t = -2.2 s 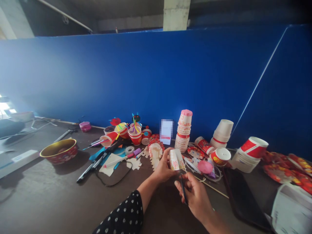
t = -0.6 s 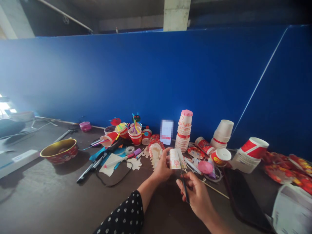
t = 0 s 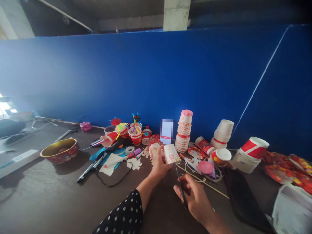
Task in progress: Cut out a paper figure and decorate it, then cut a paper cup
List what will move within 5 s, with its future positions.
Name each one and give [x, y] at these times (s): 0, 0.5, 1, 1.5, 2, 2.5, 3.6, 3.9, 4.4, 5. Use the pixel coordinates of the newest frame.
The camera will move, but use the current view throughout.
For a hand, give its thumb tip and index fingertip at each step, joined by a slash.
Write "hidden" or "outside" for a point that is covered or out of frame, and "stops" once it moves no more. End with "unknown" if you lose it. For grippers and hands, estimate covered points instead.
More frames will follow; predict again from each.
white paper cup with red print: [172, 154] [174, 156] [174, 157] [174, 157] [174, 157] [174, 156] [176, 158] stops
left hand: [178, 164]/[166, 146] [178, 168]/[168, 148] [178, 168]/[169, 148] [179, 167]/[168, 148] [178, 168]/[169, 148] [177, 167]/[169, 148] [180, 169]/[171, 149] [182, 171]/[173, 150] stops

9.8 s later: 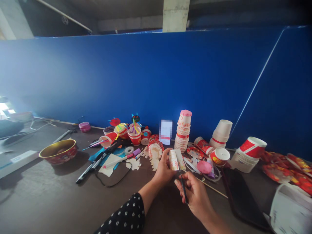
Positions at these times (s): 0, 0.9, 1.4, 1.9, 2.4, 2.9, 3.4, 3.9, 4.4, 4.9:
white paper cup with red print: [176, 160] [180, 160] [177, 161] [173, 162] [169, 157] [167, 157] [171, 159] stops
left hand: [181, 170]/[172, 150] [170, 163]/[175, 148] [171, 154]/[178, 157] [169, 153]/[173, 152] [164, 149]/[166, 147] [162, 148]/[163, 145] [167, 151]/[168, 148] stops

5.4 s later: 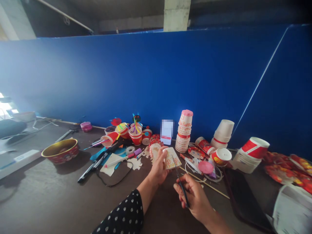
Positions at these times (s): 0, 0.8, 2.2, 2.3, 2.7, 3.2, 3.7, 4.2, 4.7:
left hand: [167, 150]/[167, 148] [172, 152]/[172, 153] [172, 152]/[171, 153] [172, 152]/[171, 153] [172, 153]/[172, 153] [171, 153]/[171, 153] [171, 152]/[171, 152] [172, 153]/[174, 151] [171, 152]/[170, 147]

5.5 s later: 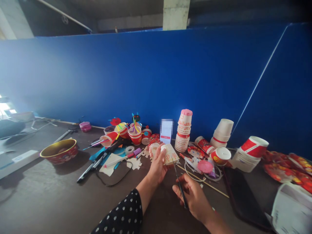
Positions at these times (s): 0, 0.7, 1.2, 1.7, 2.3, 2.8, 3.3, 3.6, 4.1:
white paper cup with red print: [170, 155] [174, 157] [174, 157] [174, 157] [173, 157] [175, 159] stops
left hand: [167, 149]/[165, 144] [170, 151]/[169, 146] [171, 152]/[169, 146] [171, 151]/[170, 146] [172, 151]/[169, 145] [174, 153]/[172, 147] stops

